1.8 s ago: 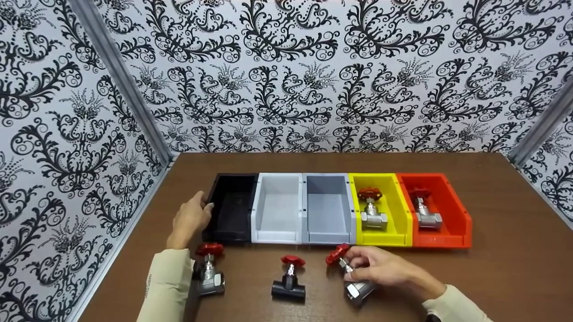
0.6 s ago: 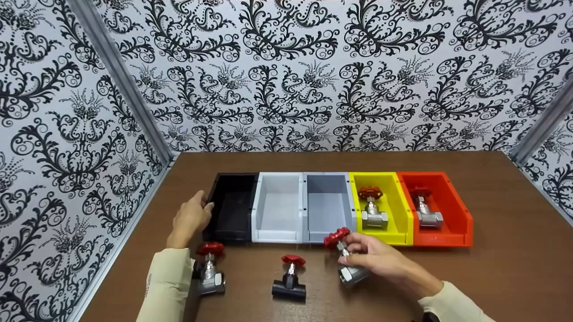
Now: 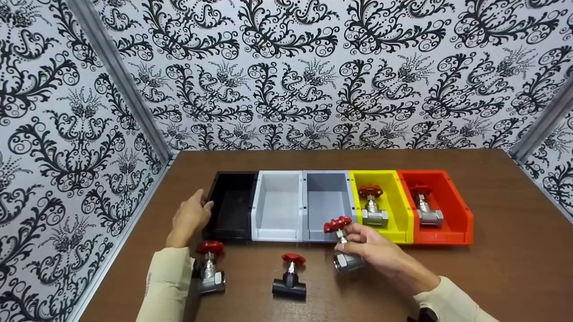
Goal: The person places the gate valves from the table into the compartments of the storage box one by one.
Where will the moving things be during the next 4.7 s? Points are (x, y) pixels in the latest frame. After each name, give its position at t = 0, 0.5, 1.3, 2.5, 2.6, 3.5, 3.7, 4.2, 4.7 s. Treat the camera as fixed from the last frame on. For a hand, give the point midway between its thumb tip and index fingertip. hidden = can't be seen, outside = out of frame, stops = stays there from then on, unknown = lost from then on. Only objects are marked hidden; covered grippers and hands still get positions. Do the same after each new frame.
silver gate valve with red handwheel: (345, 248) (342, 239) (342, 228) (334, 218) (333, 218) (329, 217) (328, 218) (327, 214) (326, 209)
right hand: (341, 242) (339, 235) (341, 222) (332, 214) (331, 213) (326, 212) (326, 212) (325, 208) (324, 205)

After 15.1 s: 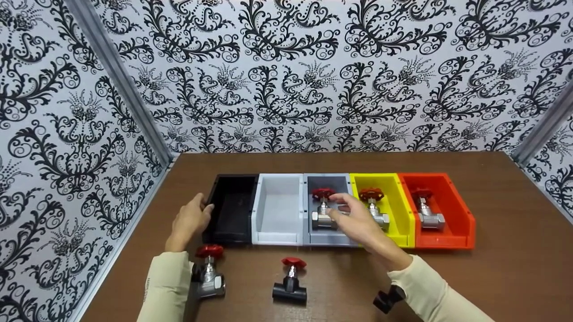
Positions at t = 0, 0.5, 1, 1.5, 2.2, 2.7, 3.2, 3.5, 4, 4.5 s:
right hand: (329, 206) (357, 201) (398, 195) (445, 192) (464, 205) (467, 211) stops

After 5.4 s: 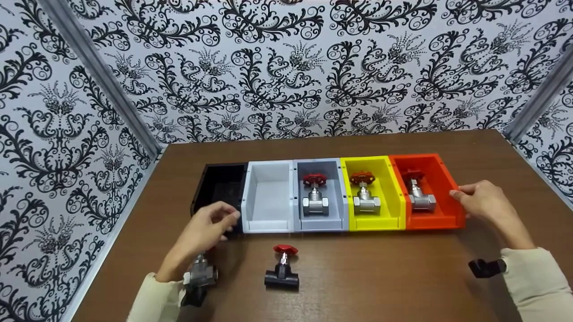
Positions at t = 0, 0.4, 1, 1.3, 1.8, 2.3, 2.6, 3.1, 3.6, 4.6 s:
left hand: (240, 218) (248, 227) (265, 245) (270, 248) (276, 254) (283, 261) (286, 264) (291, 265) (291, 271) (290, 265)

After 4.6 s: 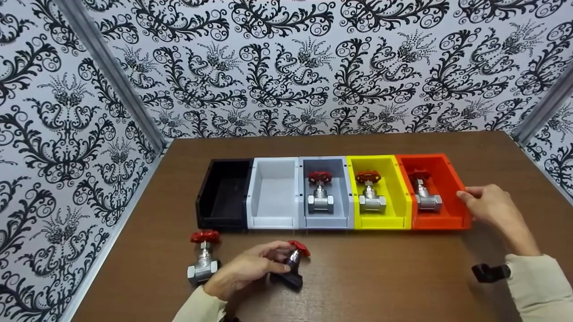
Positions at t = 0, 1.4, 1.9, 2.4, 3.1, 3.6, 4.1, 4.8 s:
black gate valve with red handwheel: (291, 267) (279, 264) (279, 265) (277, 264) (273, 255) (271, 242) (269, 229) (273, 217)
left hand: (294, 262) (283, 256) (284, 270) (282, 270) (281, 260) (278, 244) (277, 228) (280, 216)

